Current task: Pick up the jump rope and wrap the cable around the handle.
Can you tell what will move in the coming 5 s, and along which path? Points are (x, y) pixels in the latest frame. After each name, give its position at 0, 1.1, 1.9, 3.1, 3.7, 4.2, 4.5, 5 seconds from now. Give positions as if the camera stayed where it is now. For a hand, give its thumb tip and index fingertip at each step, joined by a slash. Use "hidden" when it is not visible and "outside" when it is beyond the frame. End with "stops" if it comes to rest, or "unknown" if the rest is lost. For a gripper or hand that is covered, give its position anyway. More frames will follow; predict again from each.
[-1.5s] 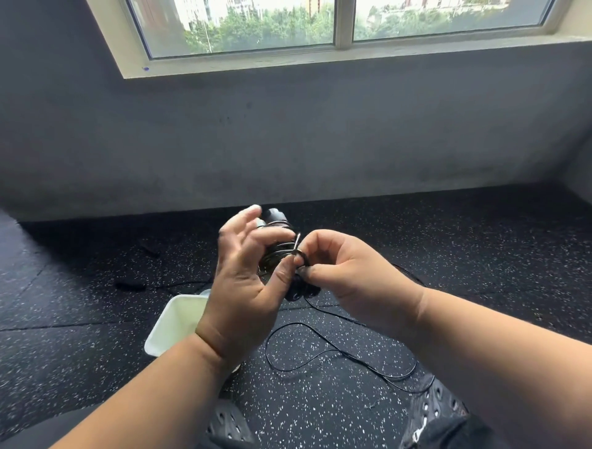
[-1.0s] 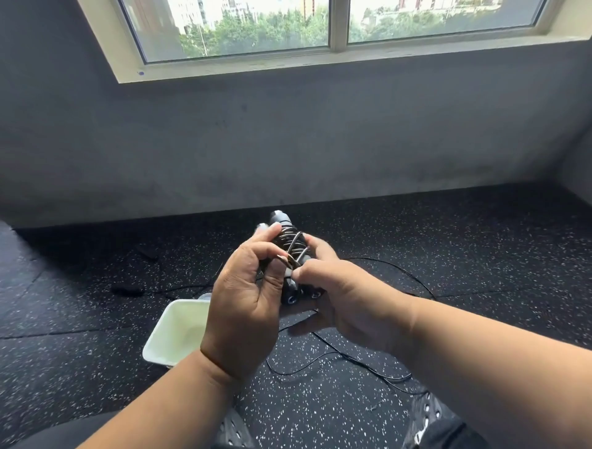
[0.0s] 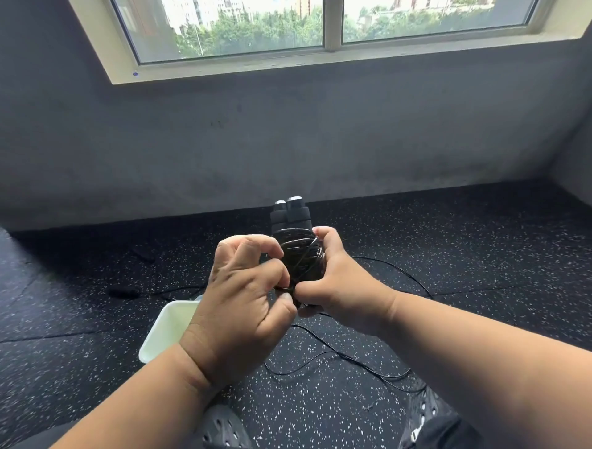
black jump rope: (297, 252) (287, 246) (286, 255) (277, 274) (273, 275) (279, 268) (287, 260) (288, 257)
left hand: (287, 294)/(282, 292) (252, 257)/(254, 255) (257, 278)/(257, 270) (272, 280)/(254, 267) (267, 281)/(249, 275) (273, 283)/(255, 281) (289, 280)/(268, 269) (271, 264)/(281, 255)
right hand: (296, 294)/(299, 241) (294, 252)/(307, 241) (299, 272)/(304, 266) (300, 293)/(298, 291) (273, 305)/(291, 303) (279, 289)/(299, 297) (287, 276)/(304, 284) (277, 278)/(299, 274)

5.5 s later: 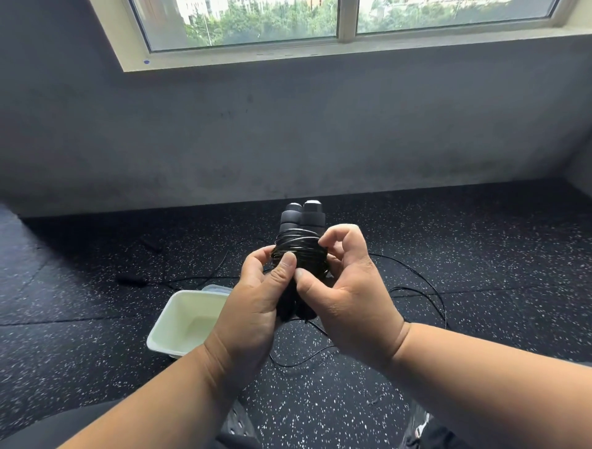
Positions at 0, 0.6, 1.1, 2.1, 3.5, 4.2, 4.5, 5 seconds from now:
black jump rope: (300, 255) (296, 253) (293, 254) (292, 263) (282, 260) (290, 269) (301, 256) (301, 254)
left hand: (289, 259)/(291, 248) (297, 261)/(294, 241) (302, 270)/(297, 241) (295, 272)/(293, 250) (284, 280)/(284, 246) (292, 296)/(291, 256) (301, 284)/(296, 239) (294, 266)/(301, 238)
right hand: (298, 273)/(320, 246) (303, 269)/(310, 250) (305, 268)/(303, 262) (296, 275)/(309, 274) (294, 280)/(296, 276) (292, 287)/(298, 288) (306, 271)/(312, 272) (299, 267)/(310, 266)

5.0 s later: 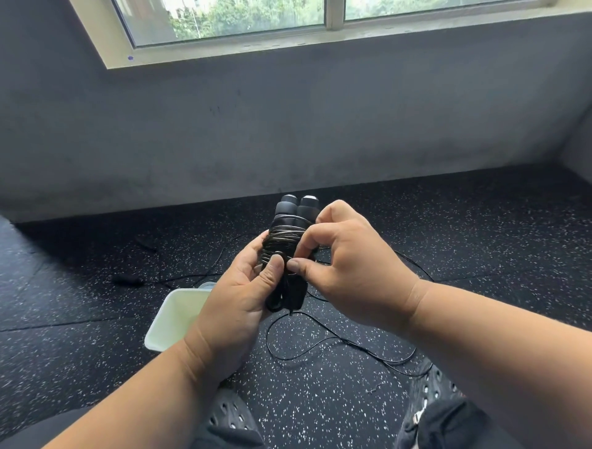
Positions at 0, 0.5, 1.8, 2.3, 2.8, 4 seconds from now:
black jump rope: (287, 248) (281, 250) (266, 251) (270, 248) (272, 252) (263, 236)
left hand: (280, 260)/(288, 233) (276, 257)/(273, 236) (269, 268)/(258, 235) (274, 265)/(261, 234) (276, 276)/(262, 236) (264, 250)/(252, 222)
right hand: (284, 262)/(296, 260) (285, 267)/(290, 267) (285, 266)/(291, 268) (288, 260)/(294, 261) (297, 261)/(300, 266) (270, 267)/(272, 237)

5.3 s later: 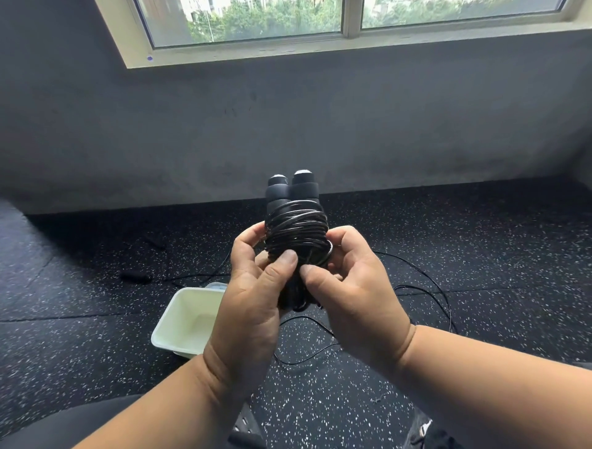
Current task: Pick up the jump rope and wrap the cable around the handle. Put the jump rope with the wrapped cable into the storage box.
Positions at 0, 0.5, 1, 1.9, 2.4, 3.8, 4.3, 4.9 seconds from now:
black jump rope: (296, 236) (294, 237) (292, 237) (285, 242) (295, 268) (219, 303) (224, 320) (238, 321)
left hand: (288, 257)/(280, 224) (286, 253)/(277, 230) (280, 248)/(272, 230) (271, 245)/(268, 227) (301, 292)/(287, 252) (227, 305)/(224, 299) (228, 326)/(230, 325) (233, 333)/(234, 312)
right hand: (302, 268)/(308, 247) (299, 263)/(311, 259) (294, 269)/(314, 262) (305, 273)/(306, 257) (317, 258)/(304, 250) (324, 292)/(322, 297) (325, 305)/(322, 308) (326, 313)/(323, 316)

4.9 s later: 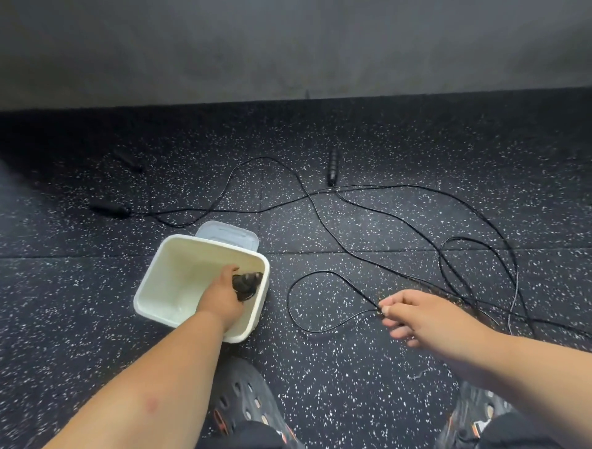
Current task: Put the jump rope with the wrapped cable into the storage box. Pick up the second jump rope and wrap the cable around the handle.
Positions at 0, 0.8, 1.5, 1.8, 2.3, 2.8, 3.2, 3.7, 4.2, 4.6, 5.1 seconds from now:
black jump rope: (246, 285) (257, 301) (260, 317) stops
black jump rope with foam handles: (379, 310) (379, 310) (379, 310) (394, 320) (382, 311) (349, 243) (376, 250) (398, 300) (538, 153) (573, 224) (528, 284)
white plastic storage box: (202, 287) (219, 293) (216, 308) (220, 320) stops
left hand: (240, 301)/(239, 272) (252, 306)/(247, 291) (258, 308)/(248, 316) (250, 299)/(245, 304) (259, 288)/(256, 301) (375, 306)/(370, 296) (403, 322)/(438, 346) unknown
right hand: (385, 311)/(379, 313) (385, 318)/(380, 321) (392, 320)/(392, 319) (398, 327)/(404, 306) (390, 313)/(391, 314) (348, 216)/(352, 216) (449, 185)/(396, 220) (519, 431)/(495, 356) outside unknown

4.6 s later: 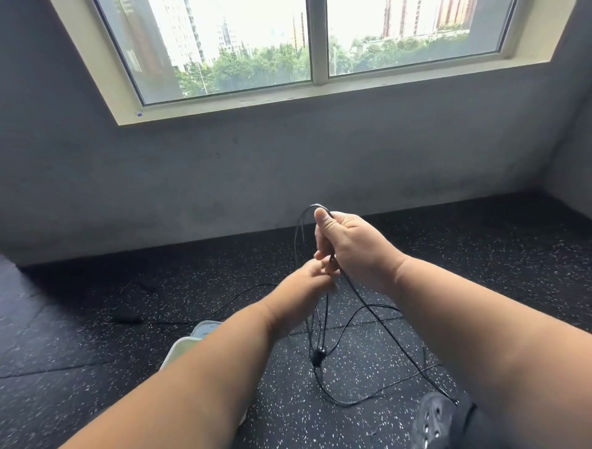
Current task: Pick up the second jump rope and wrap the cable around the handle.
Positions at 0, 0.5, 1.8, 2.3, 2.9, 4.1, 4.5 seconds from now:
black jump rope with foam handles: (335, 264) (331, 290) (285, 348) (291, 343) (300, 360) (279, 340) (281, 337)
left hand: (342, 284)/(349, 263) (318, 235)/(333, 257) (287, 255)/(308, 278) (306, 321)/(313, 323) (299, 301)/(302, 315) (253, 269)/(278, 273) (257, 269)/(280, 273)
right hand: (317, 209)/(318, 243) (319, 221)/(310, 226) (280, 251)/(277, 284) (316, 199)/(292, 223) (308, 247)/(300, 270) (266, 325)/(259, 324) (267, 318)/(260, 317)

